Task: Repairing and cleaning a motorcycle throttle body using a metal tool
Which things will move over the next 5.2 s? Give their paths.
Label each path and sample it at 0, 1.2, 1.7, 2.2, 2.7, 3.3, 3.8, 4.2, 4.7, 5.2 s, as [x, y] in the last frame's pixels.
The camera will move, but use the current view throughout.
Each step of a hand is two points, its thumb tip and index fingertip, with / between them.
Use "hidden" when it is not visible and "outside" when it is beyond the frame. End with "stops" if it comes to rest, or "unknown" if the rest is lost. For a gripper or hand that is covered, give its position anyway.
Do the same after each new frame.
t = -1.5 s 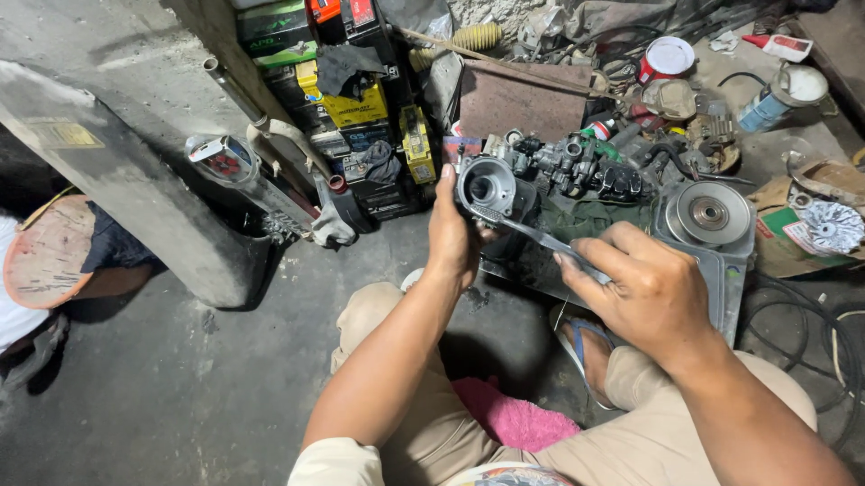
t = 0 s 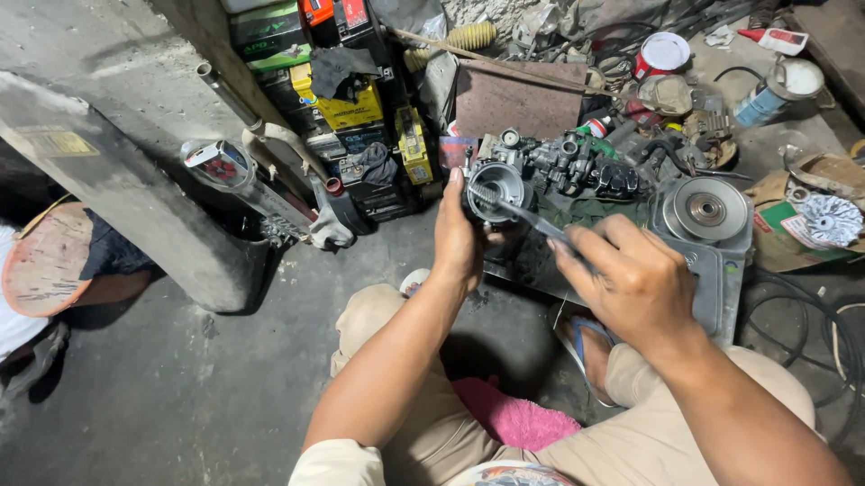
silver metal throttle body: [495, 188] [484, 189] [474, 191] [462, 189] [456, 191] [474, 188] [467, 181] [453, 182] stops
gray toothbrush with green grip: [535, 223] [562, 216] [551, 243] [547, 228] [537, 229] [543, 226] [547, 216] [547, 235] [542, 234] [527, 204]
left hand: [458, 169]/[475, 183] [458, 177]/[462, 177] [447, 186]/[457, 179] [422, 187]/[477, 155] [412, 195]/[476, 156] [439, 190]/[489, 157] [446, 177]/[460, 167] [443, 183]/[434, 163] [437, 172]/[439, 167] [454, 174]/[431, 161]
right hand: [560, 244]/[570, 241] [580, 237]/[591, 236] [565, 264]/[590, 278] [573, 251]/[579, 245] [565, 254]/[572, 248] [570, 246]/[582, 237] [575, 239]/[584, 229] [564, 259]/[582, 258] [568, 251]/[578, 249] [552, 234]/[558, 222]

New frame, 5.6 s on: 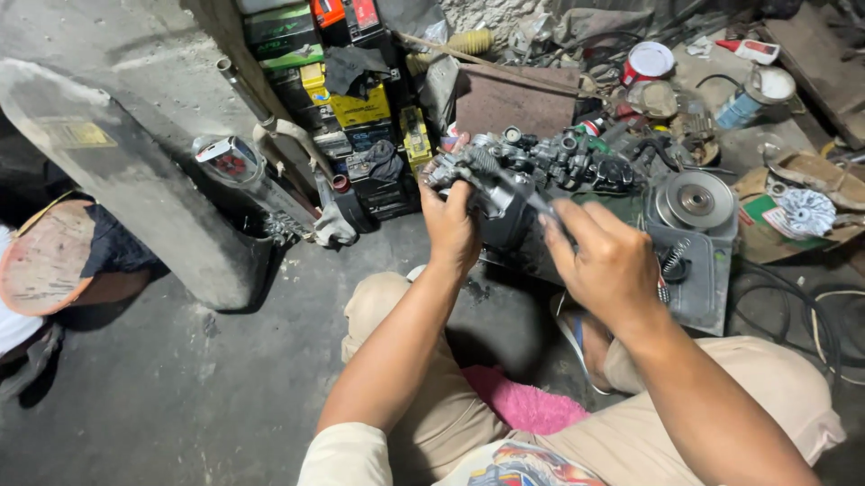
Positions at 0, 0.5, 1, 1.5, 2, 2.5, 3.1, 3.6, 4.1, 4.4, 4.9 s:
silver metal throttle body: [469, 180] [489, 197] [505, 199] [543, 225] [554, 244] [564, 260] [515, 237] [495, 226] [488, 217] [483, 216] [476, 211]
gray toothbrush with green grip: [527, 194] [551, 216] [583, 216] [600, 210] [595, 207] [608, 231] [561, 218] [525, 239] [525, 237] [521, 239] [568, 213]
left hand: [469, 174]/[447, 156] [492, 199]/[464, 163] [512, 215]/[482, 178] [528, 235]/[520, 186] [534, 243]/[525, 220] [557, 248]/[528, 243] [517, 236]/[504, 229] [500, 232]/[486, 227] [491, 218]/[479, 213] [492, 227]/[472, 203] [490, 207]/[477, 208]
right hand: [549, 220]/[550, 208] [568, 236]/[572, 230] [600, 236]/[606, 231] [583, 235]/[589, 235] [594, 245]/[589, 220] [590, 259]/[590, 264] [531, 238]/[543, 228] [531, 268]/[528, 246] [535, 256]/[533, 246] [525, 244]/[527, 248] [576, 219]/[571, 214]

